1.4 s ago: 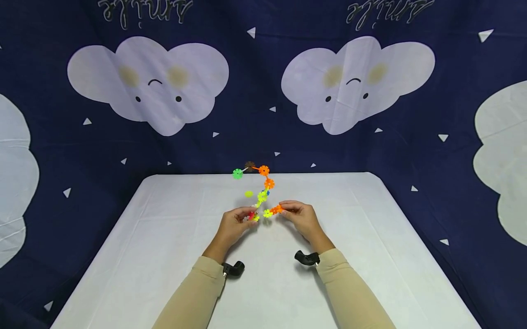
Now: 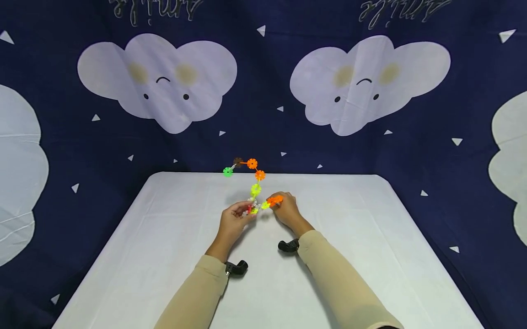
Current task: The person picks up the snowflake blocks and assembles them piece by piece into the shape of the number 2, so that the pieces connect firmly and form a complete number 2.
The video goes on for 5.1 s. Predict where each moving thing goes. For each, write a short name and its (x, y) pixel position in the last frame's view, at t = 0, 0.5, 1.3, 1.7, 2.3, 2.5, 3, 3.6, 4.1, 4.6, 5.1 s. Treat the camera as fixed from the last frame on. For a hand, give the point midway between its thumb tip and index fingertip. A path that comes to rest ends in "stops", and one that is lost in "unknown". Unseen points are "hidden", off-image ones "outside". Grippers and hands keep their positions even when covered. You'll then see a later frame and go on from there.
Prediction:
multicolored snowflake block assembly: (256, 189) (257, 190) (263, 193) (263, 193) (266, 197) (267, 198) (265, 197) (264, 195) (264, 195) (251, 186) (251, 186)
orange snowflake block: (278, 199) (280, 201) (284, 205) (284, 206) (285, 212) (285, 213) (286, 214) (285, 210) (284, 207) (276, 196) (276, 196)
blue snowflake block: hidden (288, 207) (293, 202) (291, 203) (291, 209) (292, 210) (292, 211) (292, 209) (292, 204) (283, 193) (283, 193)
yellow snowflake block: (254, 194) (254, 194) (254, 194) (254, 194) (254, 194) (254, 194) (254, 194) (254, 194) (254, 194) (254, 194) (260, 205)
right hand: (270, 203) (289, 207) (295, 202) (295, 203) (293, 209) (294, 210) (294, 212) (293, 210) (298, 200) (275, 203) (254, 201)

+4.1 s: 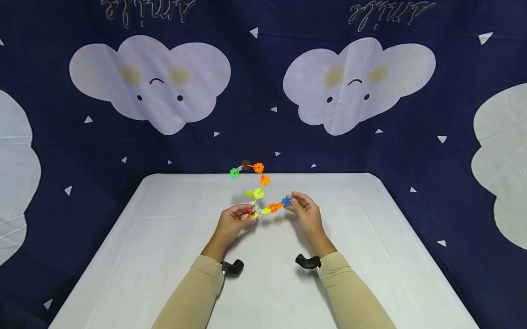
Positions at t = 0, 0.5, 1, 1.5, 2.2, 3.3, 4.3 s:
multicolored snowflake block assembly: (259, 194) (246, 186) (246, 185) (247, 186) (248, 186) (254, 191) (257, 192)
orange snowflake block: (279, 206) (271, 195) (271, 195) (272, 197) (272, 196) (277, 203) (278, 205)
blue snowflake block: (287, 202) (277, 191) (277, 192) (278, 192) (279, 193) (284, 200) (286, 203)
yellow snowflake block: (249, 194) (249, 194) (255, 204) (261, 215) (271, 212) (291, 199) (292, 201)
right hand: (292, 198) (270, 202) (249, 200) (264, 215) (270, 212) (294, 200) (293, 201)

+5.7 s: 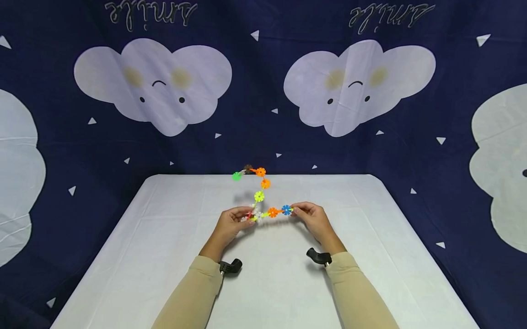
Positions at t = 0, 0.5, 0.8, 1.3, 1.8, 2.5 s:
multicolored snowflake block assembly: (259, 196) (261, 210) (263, 214) stops
orange snowflake block: (279, 212) (281, 229) (282, 233) stops
blue snowflake block: (287, 210) (288, 228) (289, 233) stops
yellow snowflake block: (292, 209) (295, 227) (295, 232) stops
left hand: (255, 217) (254, 228) stops
right hand: (293, 209) (295, 227) (296, 232) stops

